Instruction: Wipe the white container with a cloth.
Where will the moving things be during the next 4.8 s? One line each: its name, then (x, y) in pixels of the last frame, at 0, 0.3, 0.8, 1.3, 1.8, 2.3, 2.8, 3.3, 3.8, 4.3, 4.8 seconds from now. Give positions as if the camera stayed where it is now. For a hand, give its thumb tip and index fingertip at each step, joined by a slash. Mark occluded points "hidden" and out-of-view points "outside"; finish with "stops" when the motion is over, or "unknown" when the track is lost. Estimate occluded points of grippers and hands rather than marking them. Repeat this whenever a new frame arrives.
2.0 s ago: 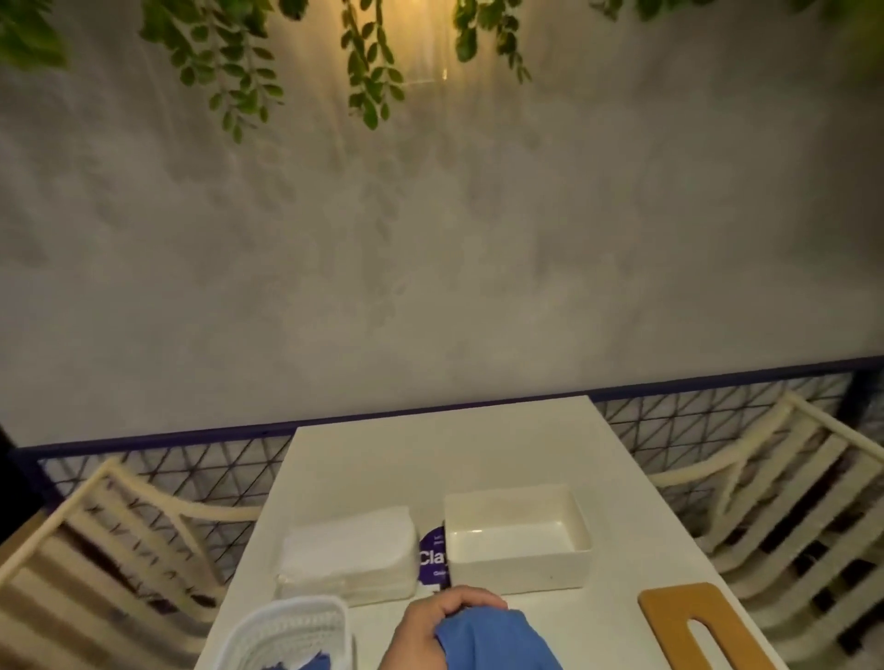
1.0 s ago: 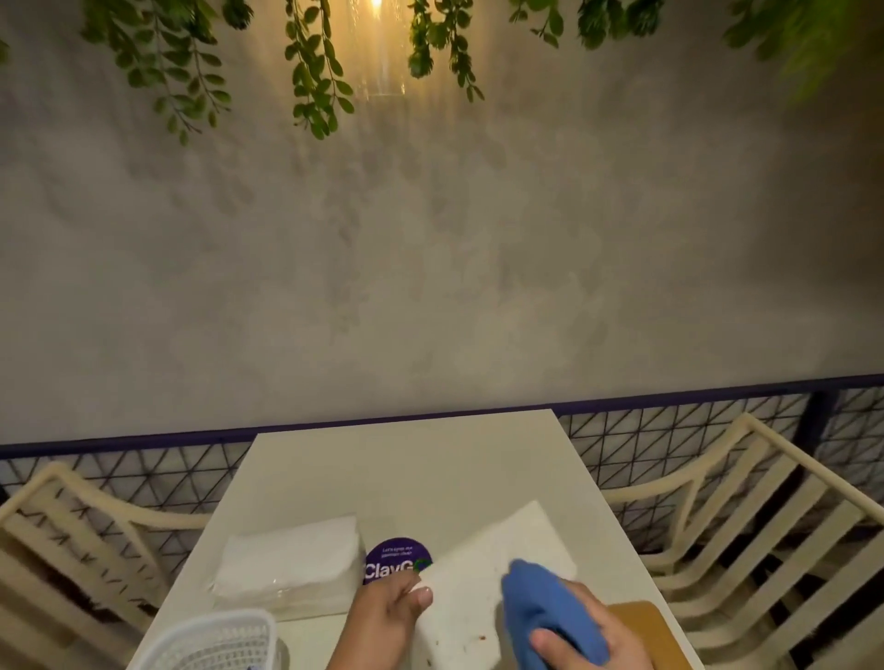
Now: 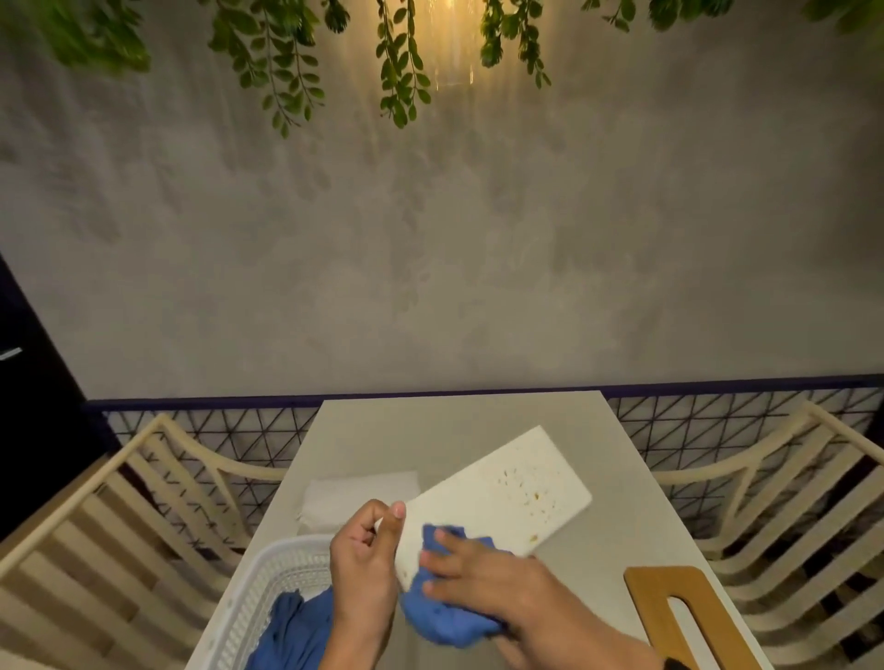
white rectangular container: (490, 518) (488, 525) (473, 515) (474, 507) (490, 507) (497, 514) (480, 516) (475, 526) (472, 523) (477, 525) (469, 510)
blue cloth: (447, 594) (435, 567) (420, 544) (483, 521) (469, 551) (453, 520) (485, 482) (482, 571) (490, 470) (493, 502) (476, 514)
left hand: (405, 510)/(391, 550) (400, 510)/(390, 550) (394, 501)/(389, 540) (400, 498)/(397, 536) (403, 485)/(399, 528) (429, 515)/(407, 540) (422, 514)/(395, 550) (397, 516)/(370, 557) (402, 516)/(384, 566) (405, 511)/(382, 559) (387, 492)/(367, 541)
right hand: (455, 583)/(429, 567) (468, 568)/(416, 543) (460, 566)/(406, 535) (503, 530)/(469, 510) (492, 553)/(446, 539) (456, 528)/(429, 528) (503, 502)/(471, 470) (513, 574)/(463, 562) (506, 498)/(475, 470) (494, 537)/(469, 488) (487, 523)/(464, 505)

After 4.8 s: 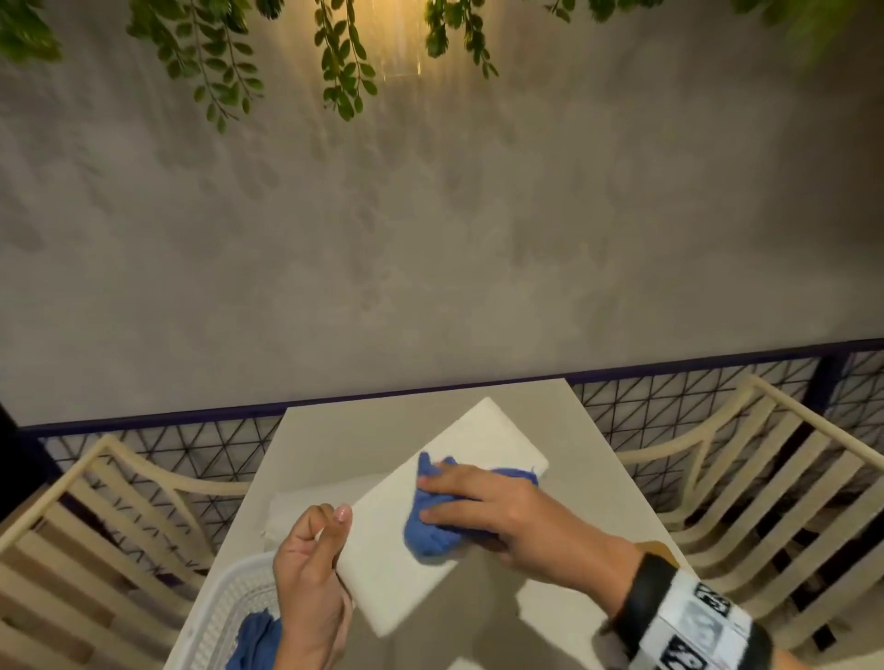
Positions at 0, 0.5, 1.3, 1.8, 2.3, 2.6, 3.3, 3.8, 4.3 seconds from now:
white rectangular container: (435, 511) (439, 530) (439, 572) (510, 594) (482, 569) (461, 571) (439, 573) (425, 575) (446, 576)
blue cloth: (442, 514) (481, 453) (523, 482) (484, 498) (510, 521) (507, 512) (454, 483) (468, 542) (479, 492)
left hand: (349, 500)/(329, 554) (371, 521)/(346, 572) (347, 567)/(308, 600) (483, 523)/(509, 517) (464, 543)/(465, 527) (445, 532)/(449, 520) (406, 535)/(413, 535) (397, 531)/(401, 540) (397, 538)/(394, 549)
right hand: (454, 523)/(429, 506) (487, 468)/(473, 444) (506, 489)/(492, 460) (473, 515)/(461, 485) (498, 518)/(475, 486) (502, 499)/(473, 477) (454, 493)/(437, 464) (475, 540)/(445, 513) (468, 487)/(444, 460)

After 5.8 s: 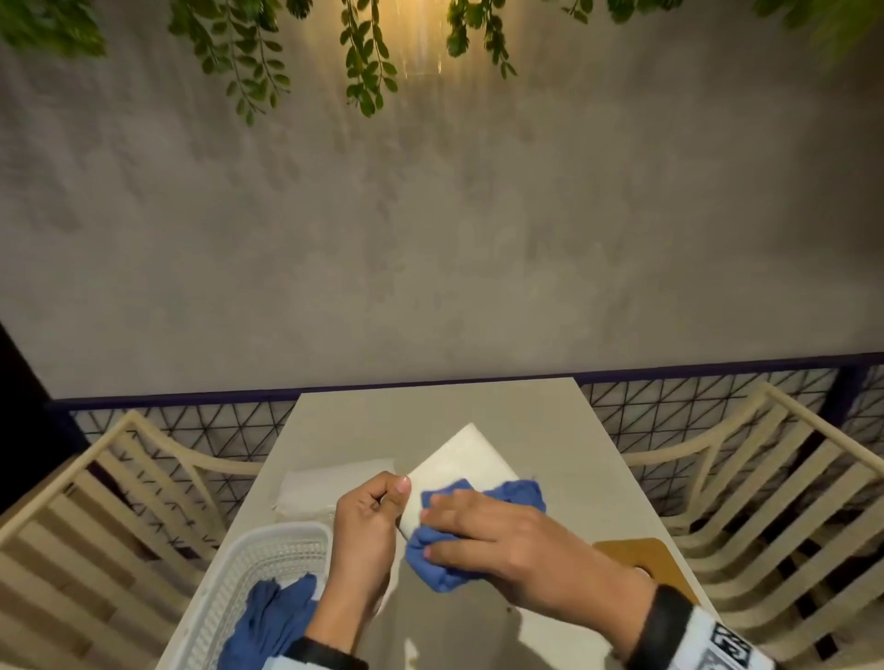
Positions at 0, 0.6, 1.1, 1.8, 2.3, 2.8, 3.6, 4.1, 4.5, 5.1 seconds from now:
white rectangular container: (463, 504) (448, 506) (444, 516) (435, 519) (437, 525) (473, 531) (476, 514) (460, 486) stops
blue cloth: (456, 532) (436, 541) (457, 464) (445, 456) (486, 475) (459, 490) (451, 503) (462, 509) (462, 458) (474, 449)
left hand: (407, 481)/(412, 510) (391, 474)/(389, 507) (397, 471)/(396, 503) (388, 476)/(390, 499) (368, 477)/(372, 509) (439, 503)/(442, 501) (410, 490)/(402, 521) (382, 482)/(378, 510) (392, 484)/(384, 511) (401, 480)/(381, 510)
right hand: (455, 544)/(429, 545) (432, 558)/(412, 558) (459, 471)/(445, 452) (443, 474)/(427, 451) (487, 485)/(466, 460) (462, 483)/(434, 470) (463, 524)/(431, 495) (474, 522)/(446, 500) (469, 476)/(447, 449) (486, 464)/(460, 438)

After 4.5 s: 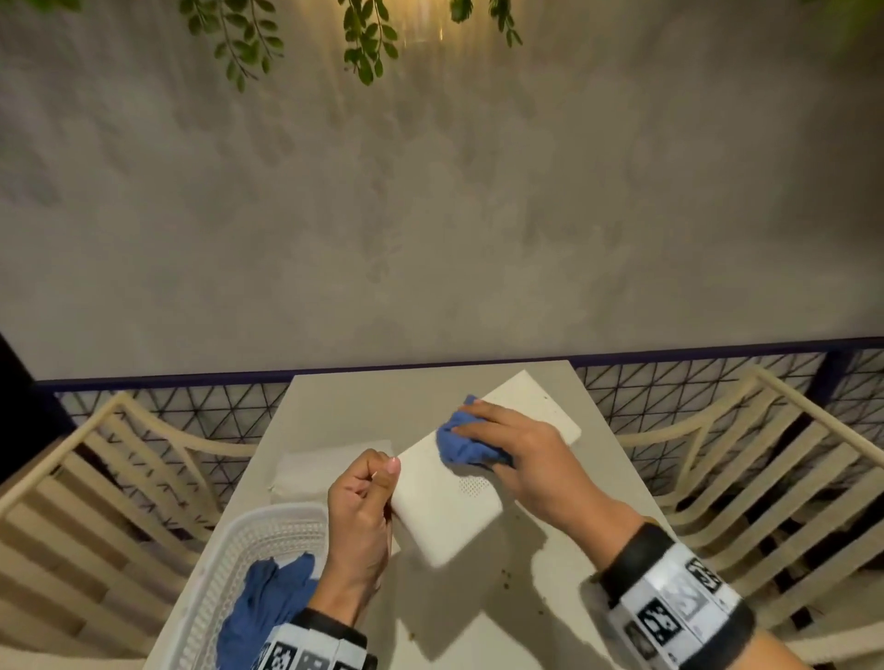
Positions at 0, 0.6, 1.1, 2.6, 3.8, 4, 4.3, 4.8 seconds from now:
white rectangular container: (477, 467) (473, 466) (465, 463) (468, 501) (454, 504) (449, 513) (449, 510) (453, 485)
blue cloth: (468, 438) (479, 430) (449, 498) (497, 425) (464, 477) (488, 435) (493, 446) (459, 512)
left hand: (398, 465)/(390, 492) (406, 461)/(385, 490) (389, 456)/(365, 488) (404, 471)/(369, 504) (427, 463)/(418, 484) (423, 463)/(415, 491) (424, 462)/(418, 482) (415, 449)/(411, 482)
right hand: (475, 457)/(452, 429) (491, 444)/(464, 418) (472, 511)/(429, 502) (499, 429)/(483, 412) (465, 489)/(437, 477) (500, 444)/(477, 428) (509, 456)/(481, 441) (470, 518)/(445, 525)

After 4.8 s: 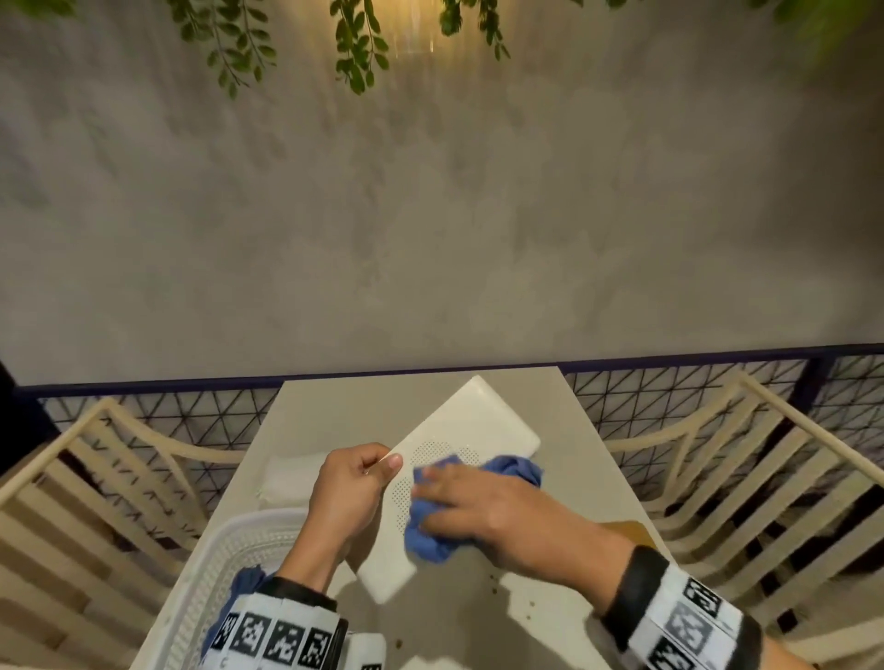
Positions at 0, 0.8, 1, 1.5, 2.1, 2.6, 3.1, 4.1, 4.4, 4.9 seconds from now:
white rectangular container: (439, 488) (459, 515) (471, 532) (478, 520) (438, 487) (454, 481) (455, 495) (474, 499) (466, 504) (457, 512)
blue cloth: (445, 514) (523, 410) (504, 430) (506, 437) (488, 488) (437, 510) (481, 445) (484, 448) (504, 462) (512, 437)
left hand: (402, 452)/(397, 485) (407, 480)/(406, 497) (452, 484)/(454, 491) (449, 481)/(442, 495) (406, 459)/(399, 480) (413, 449)/(405, 473) (416, 456)/(401, 478) (429, 478)/(428, 486) (412, 484)/(405, 502) (385, 475)/(371, 498)
right hand: (455, 520)/(431, 527) (506, 406)/(500, 392) (484, 435)/(474, 421) (508, 450)/(491, 427) (491, 492)/(471, 476) (461, 516)/(419, 502) (493, 457)/(465, 435) (481, 455)/(465, 428) (503, 472)/(482, 446) (503, 436)/(489, 414)

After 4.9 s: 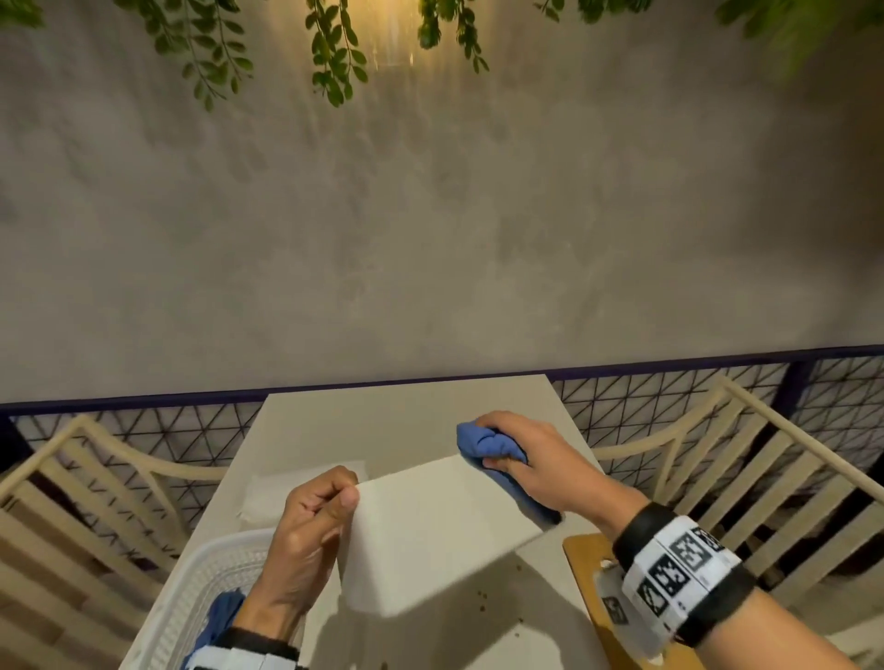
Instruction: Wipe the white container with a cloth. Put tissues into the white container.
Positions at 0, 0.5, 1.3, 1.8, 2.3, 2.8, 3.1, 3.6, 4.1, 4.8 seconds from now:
white rectangular container: (439, 532) (462, 508) (445, 501) (454, 531) (449, 559) (449, 555) stops
blue cloth: (495, 453) (449, 464) (557, 469) (556, 565) (539, 568) (537, 580) (401, 640) (197, 663) (244, 629) (244, 629)
left hand: (361, 499)/(347, 523) (405, 488)/(389, 513) (401, 504)/(401, 513) (404, 561)/(412, 555) (408, 599)/(382, 544) (417, 574)/(395, 532) (388, 591)/(382, 567) outside/(148, 646) (245, 492)/(233, 477) (263, 470)/(234, 474)
right hand: (485, 453)/(471, 430) (465, 482)/(438, 462) (542, 430)/(543, 431) (541, 553)/(535, 526) (521, 567)/(520, 548) (525, 555)/(531, 564) (392, 605)/(383, 586) (221, 633)/(210, 628) (300, 487)/(288, 485) (336, 484)/(374, 464)

